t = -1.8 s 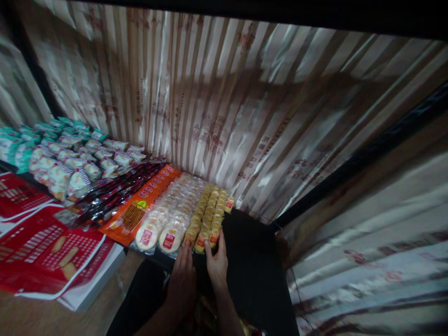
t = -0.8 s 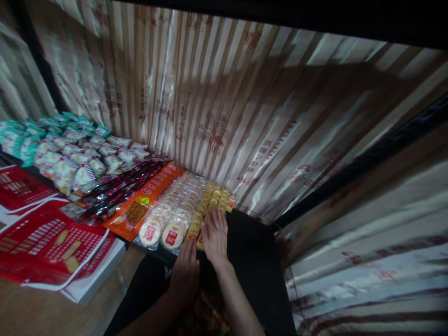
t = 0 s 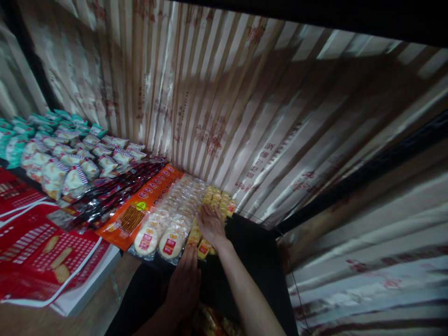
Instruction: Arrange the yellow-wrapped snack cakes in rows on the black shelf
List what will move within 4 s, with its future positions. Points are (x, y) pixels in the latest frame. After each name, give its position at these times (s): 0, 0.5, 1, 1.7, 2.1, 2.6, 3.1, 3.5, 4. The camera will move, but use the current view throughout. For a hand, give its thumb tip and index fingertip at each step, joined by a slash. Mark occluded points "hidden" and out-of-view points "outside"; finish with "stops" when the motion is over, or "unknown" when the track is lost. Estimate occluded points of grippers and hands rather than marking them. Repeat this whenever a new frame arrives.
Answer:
left hand: (195, 271)/(199, 253) (195, 270)/(199, 251) (195, 270)/(199, 252) (198, 270)/(200, 252) (197, 271)/(200, 251) (197, 271)/(198, 251) (198, 272)/(202, 256) (197, 272)/(199, 255) outside
right hand: (198, 214)/(200, 205) (199, 204)/(202, 199) (200, 197)/(205, 193) (231, 241)/(232, 233) (222, 238)/(225, 230) (214, 256)/(215, 251) (210, 252)/(209, 251) (237, 299)/(234, 292) outside

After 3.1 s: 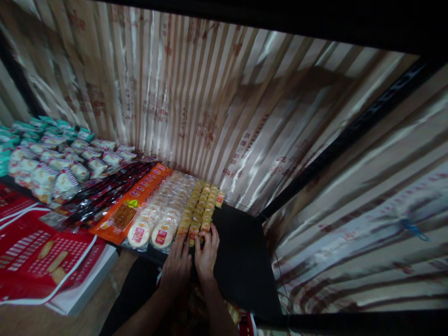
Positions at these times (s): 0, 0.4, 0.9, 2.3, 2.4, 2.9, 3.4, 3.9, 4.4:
yellow-wrapped snack cake: hidden hidden hidden hidden hidden (204, 322) (213, 303) (233, 269) (227, 217)
left hand: (188, 256)/(192, 242) (188, 255)/(189, 241) outside (185, 315)/(197, 301) (185, 315)/(196, 302) (191, 315)/(190, 294) (213, 303)/(218, 281) (224, 277)/(228, 264) (230, 234)/(226, 225)
right hand: (199, 237)/(198, 236) (222, 273)/(220, 268) outside (211, 319)/(204, 305) (212, 320)/(204, 308) (220, 325)/(214, 326) (224, 320)/(220, 299) (234, 274)/(232, 265) (228, 220)/(227, 219)

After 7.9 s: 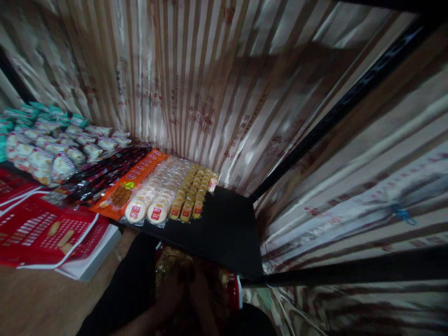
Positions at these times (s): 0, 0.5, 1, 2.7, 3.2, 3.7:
yellow-wrapped snack cake: (186, 273) (196, 271) (212, 227) (212, 187) stops
left hand: (181, 281)/(186, 267) (188, 283)/(193, 271) (207, 245)/(212, 233) unknown
right hand: (188, 271)/(189, 261) (197, 277)/(199, 264) (214, 232)/(217, 222) (214, 191)/(217, 185) (214, 193)/(218, 187) (216, 215)/(218, 208)

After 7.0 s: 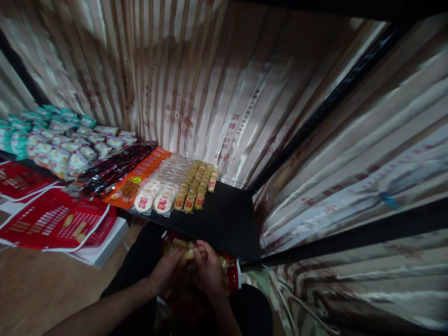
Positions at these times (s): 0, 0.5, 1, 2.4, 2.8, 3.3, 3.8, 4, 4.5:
yellow-wrapped snack cake: (190, 252) (199, 233) (217, 212) (212, 189) stops
left hand: (183, 263)/(189, 254) (197, 233)/(199, 231) (212, 222)/(214, 215) (217, 193)/(217, 188) (215, 195)/(217, 189) (220, 197)/(221, 191) (215, 254)/(220, 244) (201, 272)/(208, 267) (185, 284)/(189, 279)
right hand: (197, 250)/(194, 244) (201, 241)/(203, 232) (217, 214)/(220, 210) (215, 194)/(218, 187) (214, 193)/(213, 185) (216, 198)/(216, 190) (214, 244)/(210, 232) (204, 271)/(199, 258) unknown

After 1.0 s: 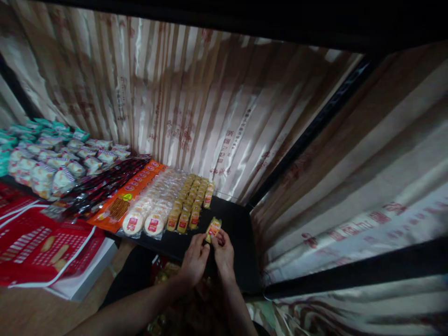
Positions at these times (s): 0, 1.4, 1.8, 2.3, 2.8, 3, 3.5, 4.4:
yellow-wrapped snack cake: (213, 231) (208, 204) stops
left hand: (207, 245)/(209, 236) (212, 210)/(212, 204) (211, 212)/(212, 205) (215, 215)/(217, 207) (210, 286)/(216, 271) (195, 308)/(203, 300) (177, 322)/(182, 313) (193, 308)/(195, 285)
right hand: (213, 235)/(216, 230) (211, 210)/(213, 202) (209, 209)/(208, 201) (212, 215)/(212, 206) (210, 271)/(206, 256) (199, 304)/(193, 288) unknown

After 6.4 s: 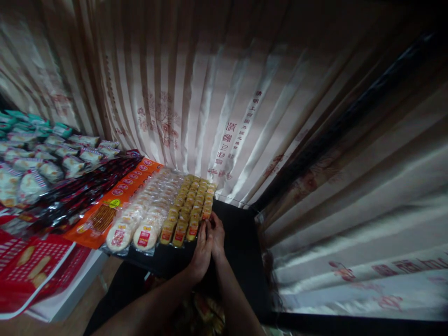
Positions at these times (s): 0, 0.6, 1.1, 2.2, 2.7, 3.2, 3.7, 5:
yellow-wrapped snack cake: hidden hidden hidden outside outside (205, 304) (207, 266) (203, 221)
left hand: (209, 234)/(205, 223) (210, 232)/(207, 221) (203, 286)/(212, 280) outside/(168, 335) outside/(181, 322) (196, 313)/(189, 304) (203, 278)/(197, 272) (209, 239)/(206, 227)
right hand: (208, 220)/(210, 212) (209, 222)/(212, 212) (211, 274)/(209, 261) unknown

